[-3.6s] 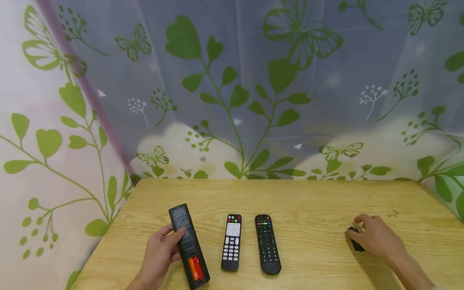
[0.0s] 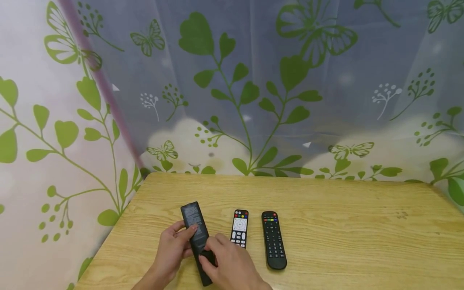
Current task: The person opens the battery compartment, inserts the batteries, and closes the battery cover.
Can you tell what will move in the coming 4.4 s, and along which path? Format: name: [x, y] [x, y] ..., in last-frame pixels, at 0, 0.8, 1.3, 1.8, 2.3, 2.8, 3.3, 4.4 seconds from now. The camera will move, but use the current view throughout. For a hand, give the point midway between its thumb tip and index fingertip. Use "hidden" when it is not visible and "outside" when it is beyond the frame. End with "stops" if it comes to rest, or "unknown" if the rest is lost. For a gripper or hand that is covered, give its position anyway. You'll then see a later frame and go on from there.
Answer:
long black remote control: [199, 243] [202, 245] [203, 244] [202, 241] [202, 242] [199, 239] [197, 231] [193, 223]
black battery cover: [208, 259] [206, 262] [207, 260] [207, 256] [206, 259] [206, 255] [205, 248] hidden
left hand: [198, 219] [200, 220] [202, 219] [200, 217] [200, 217] [197, 215] [194, 211] [187, 202]
right hand: [203, 250] [204, 253] [205, 252] [210, 242] [210, 252] [206, 242] [207, 241] [199, 230]

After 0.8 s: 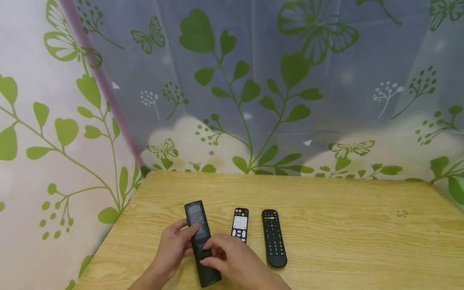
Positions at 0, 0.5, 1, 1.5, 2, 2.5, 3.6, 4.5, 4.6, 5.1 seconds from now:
long black remote control: [202, 243] [203, 242] [202, 239] [203, 240] [200, 237] [197, 229] [194, 221] [202, 223] stops
black battery cover: [207, 259] [208, 258] [208, 254] [207, 257] [206, 253] [206, 246] hidden hidden hidden hidden
left hand: [201, 218] [202, 217] [200, 215] [200, 215] [197, 213] [194, 209] [187, 200] [198, 205] stops
right hand: [204, 251] [205, 249] [211, 240] [210, 250] [206, 240] [207, 239] [200, 228] [204, 223] stops

